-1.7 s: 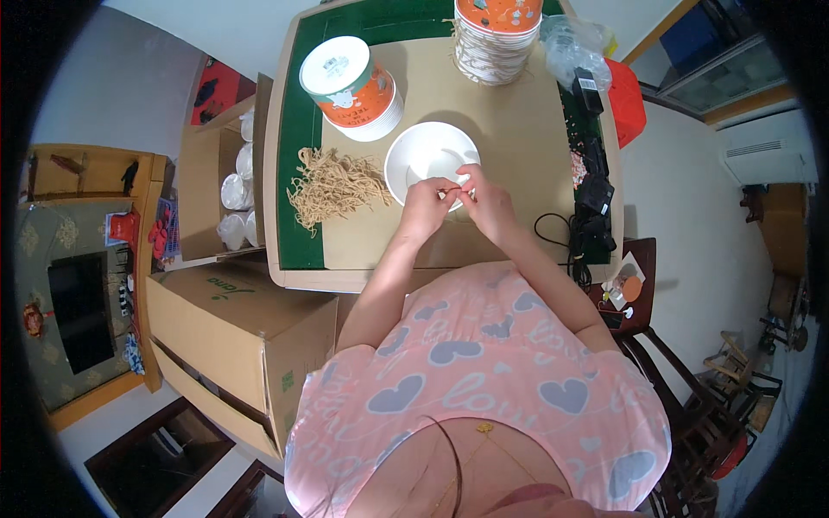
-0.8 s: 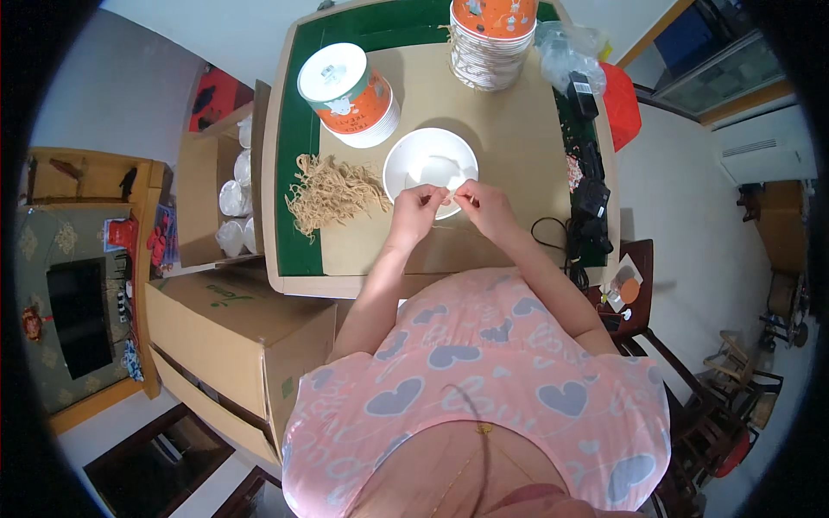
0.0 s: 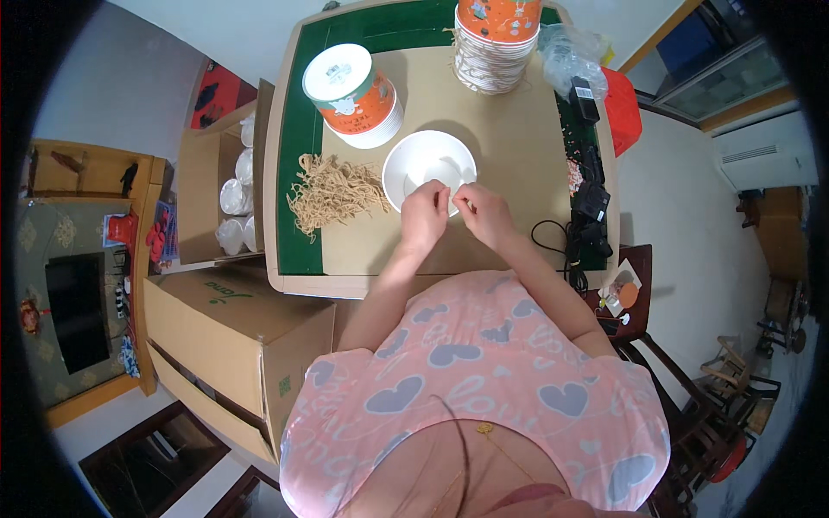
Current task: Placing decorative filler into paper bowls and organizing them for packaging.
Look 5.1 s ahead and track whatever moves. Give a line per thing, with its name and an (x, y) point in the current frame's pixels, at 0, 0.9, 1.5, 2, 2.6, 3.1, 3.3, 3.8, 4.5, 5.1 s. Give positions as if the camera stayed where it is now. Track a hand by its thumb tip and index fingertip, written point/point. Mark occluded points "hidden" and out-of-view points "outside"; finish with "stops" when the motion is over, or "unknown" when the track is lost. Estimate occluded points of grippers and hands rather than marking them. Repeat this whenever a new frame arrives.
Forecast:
orange and green paper bucket with white inside: (429, 168) (428, 171) (451, 179) (459, 171) (457, 170) (454, 169) (451, 171) (453, 170) (445, 161) (453, 171)
piece of tan twine: (451, 199) (463, 204) (464, 188) (467, 167) (473, 204) (447, 215) (462, 198) (456, 196) (429, 170) (444, 190)
left hand: (447, 190)/(444, 193) (455, 208)/(458, 211) (402, 205)/(407, 201) (458, 206)/(454, 181) (453, 217)/(457, 209) (432, 210)/(434, 194) (460, 216)/(462, 213) (463, 220)/(462, 214) (450, 198)/(461, 181) (476, 215)/(486, 203)
right hand: (457, 201)/(460, 200) (467, 208)/(470, 205) (501, 184)/(501, 179) (511, 142)/(506, 135) (517, 188)/(509, 177) (498, 226)/(499, 209) (479, 238)/(480, 221) (471, 242)/(474, 246) (467, 198)/(468, 201) (483, 211)/(482, 211)

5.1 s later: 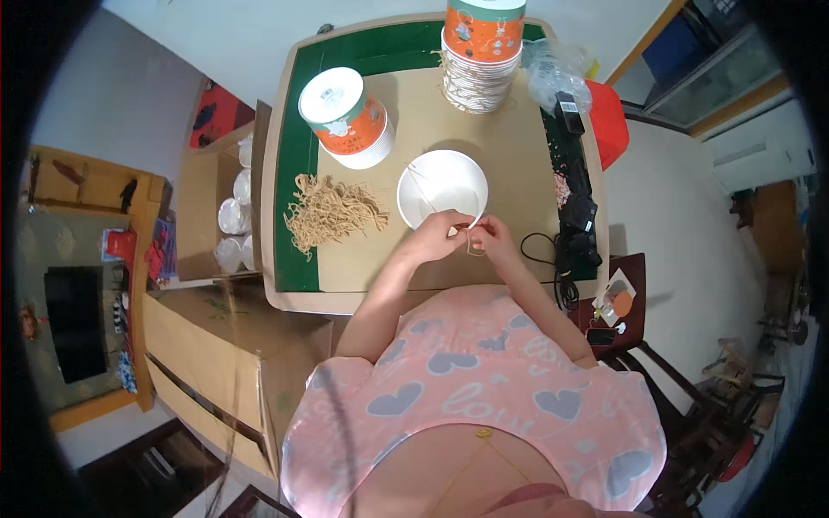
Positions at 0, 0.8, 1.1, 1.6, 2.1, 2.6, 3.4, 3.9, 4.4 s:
piece of tan twine: (434, 207) (467, 212) (479, 218) (480, 219) (480, 214) stops
left hand: (465, 230)/(474, 218) (469, 218)/(468, 212) (474, 223)/(473, 221) (473, 223)/(472, 222) (471, 214)/(472, 208) (464, 225)/(466, 211) (461, 223)/(472, 224) (476, 215)/(476, 217) (471, 216)/(473, 216)
right hand: (472, 227)/(471, 227) (472, 213)/(475, 211) (491, 201)/(492, 199) (487, 215)/(490, 212) (486, 211)/(489, 210) (477, 212)/(481, 208) (484, 213)/(486, 210) (486, 213)/(487, 212) (484, 222)/(478, 212)

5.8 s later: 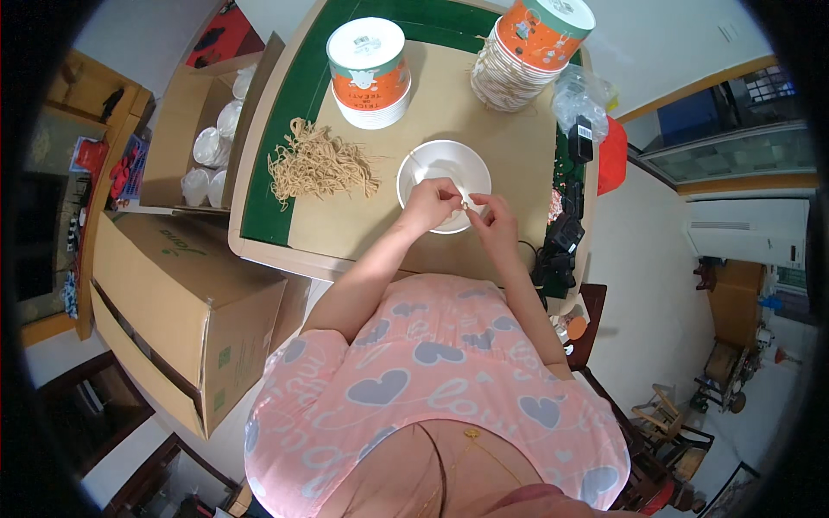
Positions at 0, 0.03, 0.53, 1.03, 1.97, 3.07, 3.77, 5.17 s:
right hand: (470, 211)/(474, 201) (470, 212)/(474, 201) (471, 210)/(473, 207) (472, 209)/(475, 205) (486, 207)/(487, 198) (480, 202)/(480, 200) (488, 199)/(486, 194) (476, 190)/(477, 190)

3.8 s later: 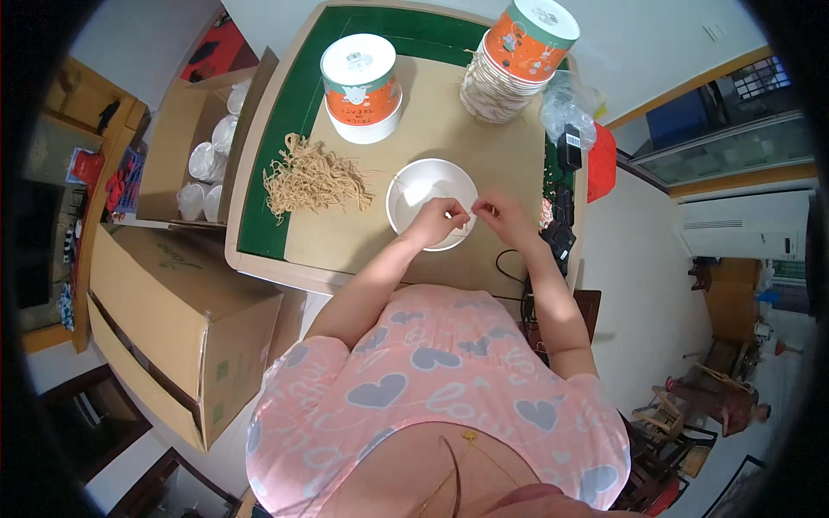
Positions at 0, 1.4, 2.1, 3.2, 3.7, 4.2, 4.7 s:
orange and green paper bucket with white inside: (431, 196) (427, 195) (420, 194) stops
piece of tan twine: (470, 215) (465, 204) (456, 215) (452, 214) (447, 219) stops
left hand: (465, 218)/(462, 221) (452, 215)/(464, 210) (455, 208)/(457, 214) (446, 211)/(448, 214) (441, 221)/(442, 218) stops
right hand: (479, 210)/(478, 205) (468, 202)/(469, 201) (465, 214)/(463, 213) (460, 226)/(459, 215) (449, 222)/(449, 220) stops

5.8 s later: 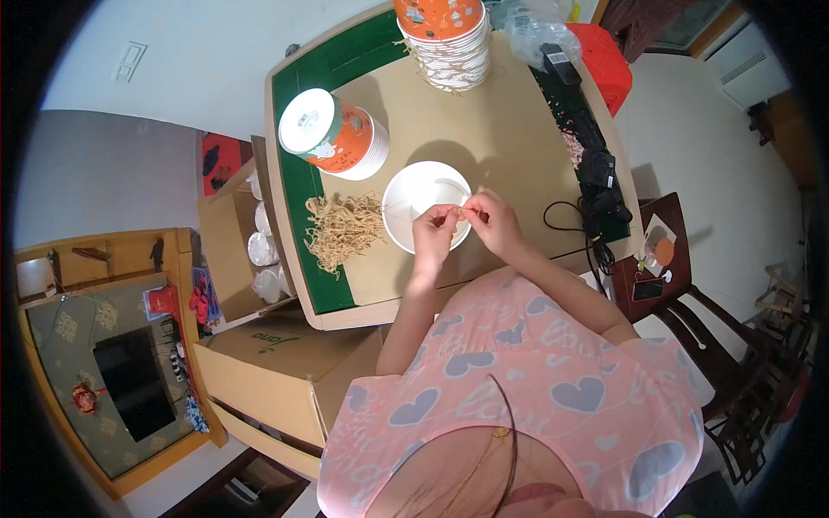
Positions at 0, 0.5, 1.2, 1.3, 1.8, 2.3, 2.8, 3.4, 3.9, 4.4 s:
orange and green paper bucket with white inside: (426, 201) (426, 200) (427, 201) (427, 200) (429, 200) (432, 200) (429, 202) (434, 228) (433, 230) (456, 244)
piece of tan twine: (460, 210) (456, 212) (457, 212) (458, 212) (455, 210) (457, 202) (457, 202) (469, 212) (475, 215) (470, 239)
left hand: (454, 209)/(458, 209) (449, 211)/(453, 212) (454, 215)/(458, 214) (449, 217)/(453, 214) (445, 206)/(453, 210) (449, 195)/(445, 198) (451, 201)/(453, 208) (462, 218)/(467, 229) (469, 214)/(474, 223) (440, 201)/(448, 209)
right hand: (467, 213)/(471, 208) (464, 216)/(462, 203) (464, 214)/(468, 210) (464, 215)/(468, 211) (463, 215)/(466, 211) (465, 210)/(469, 209) (463, 207)/(466, 203) (478, 215)/(480, 212) (485, 219)/(485, 200) (489, 218)/(484, 201)

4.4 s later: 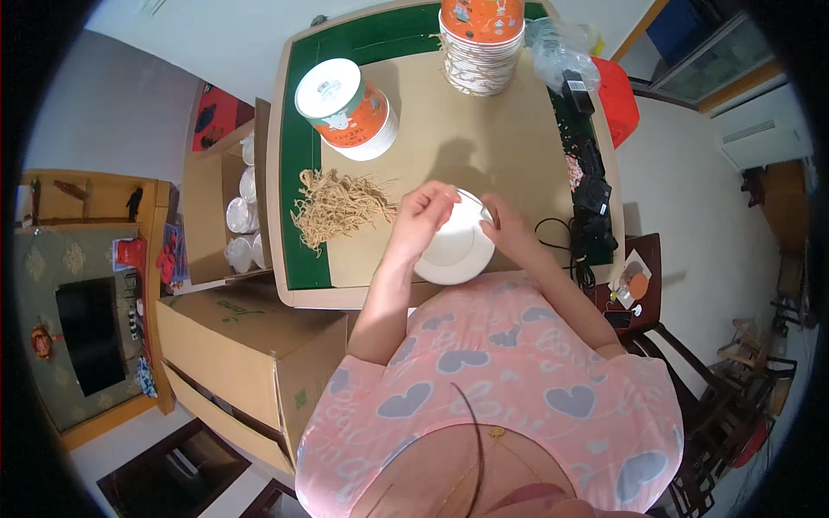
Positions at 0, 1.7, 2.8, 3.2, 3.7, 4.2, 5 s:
orange and green paper bucket with white inside: (452, 240) outside outside stops
orange and green paper bucket with white inside: (341, 104) (341, 104) (341, 104) (345, 102) (344, 102) (341, 99) (355, 143)
piece of tan twine: (471, 236) outside hidden hidden hidden hidden hidden
left hand: (449, 193)/(456, 203) outside (461, 11)/outside (350, 112)/(341, 104) (348, 110)/(345, 107) (341, 103)/(340, 101) (284, 180)/(285, 177)
right hand: (487, 221)/(485, 204) outside (522, 5)/outside (471, 114)/(450, 101) (412, 148)/(388, 132) (406, 147)/(384, 135) (458, 205)/(460, 177)

